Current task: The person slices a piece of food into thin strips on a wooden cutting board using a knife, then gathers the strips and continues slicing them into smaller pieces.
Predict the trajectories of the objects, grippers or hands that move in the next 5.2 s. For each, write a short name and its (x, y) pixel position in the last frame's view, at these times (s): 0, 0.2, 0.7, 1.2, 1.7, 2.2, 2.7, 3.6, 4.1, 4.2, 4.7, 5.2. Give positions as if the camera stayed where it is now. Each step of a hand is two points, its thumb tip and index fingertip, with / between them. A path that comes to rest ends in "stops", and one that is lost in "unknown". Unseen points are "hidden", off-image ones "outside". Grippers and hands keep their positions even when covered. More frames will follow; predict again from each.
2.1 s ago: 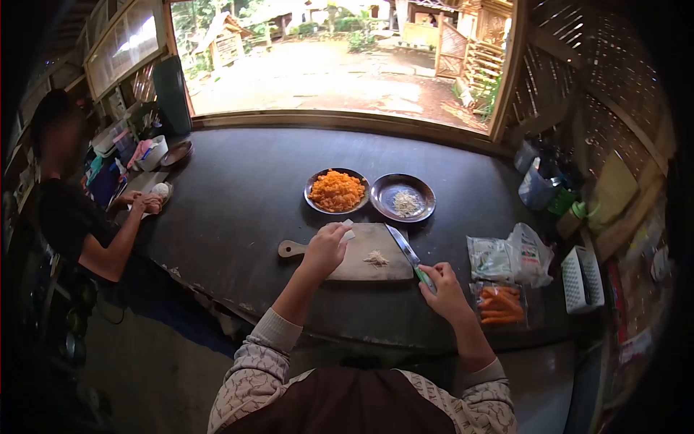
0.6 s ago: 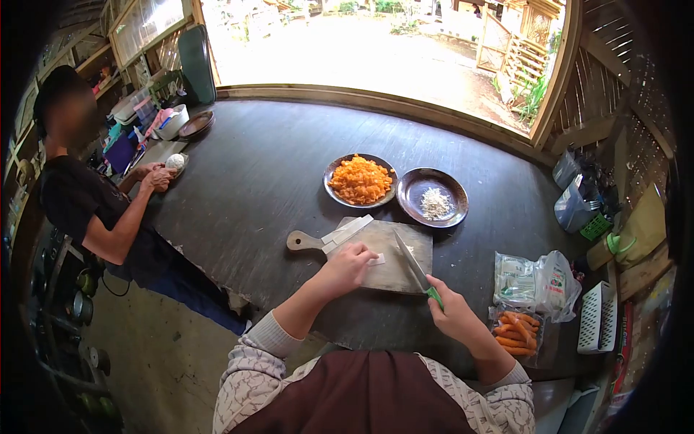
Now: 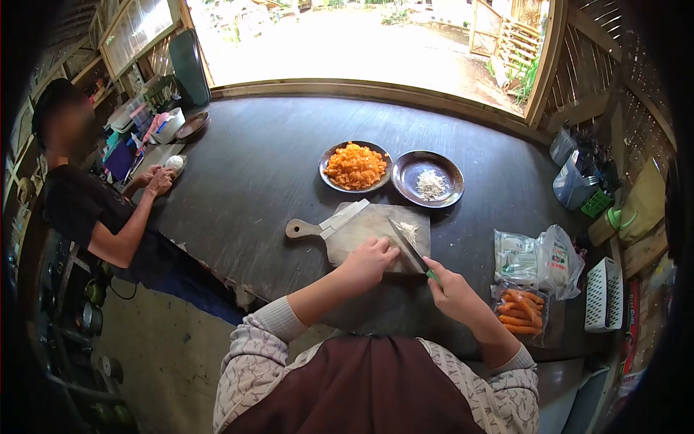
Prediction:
green-handled knife: (413, 252) (413, 259) (415, 263) (413, 265) (417, 271) (417, 267) (415, 273) (412, 266) stops
left hand: (379, 264)/(396, 248) (379, 267)/(398, 248) (382, 272)/(400, 256) (385, 271)/(400, 254) (399, 276)/(401, 252) (395, 262)/(398, 253) (400, 269)/(397, 257) (399, 271)/(397, 259) stops
right hand: (431, 279)/(427, 256) (428, 287)/(424, 262) (431, 293)/(426, 270) (426, 295)/(421, 271) (425, 294)/(422, 270) (425, 288)/(421, 267) (424, 293)/(418, 274) (421, 289)/(415, 268) (423, 291)/(416, 271) (419, 288)/(413, 270) (415, 285)/(410, 265) (420, 288)/(414, 268)

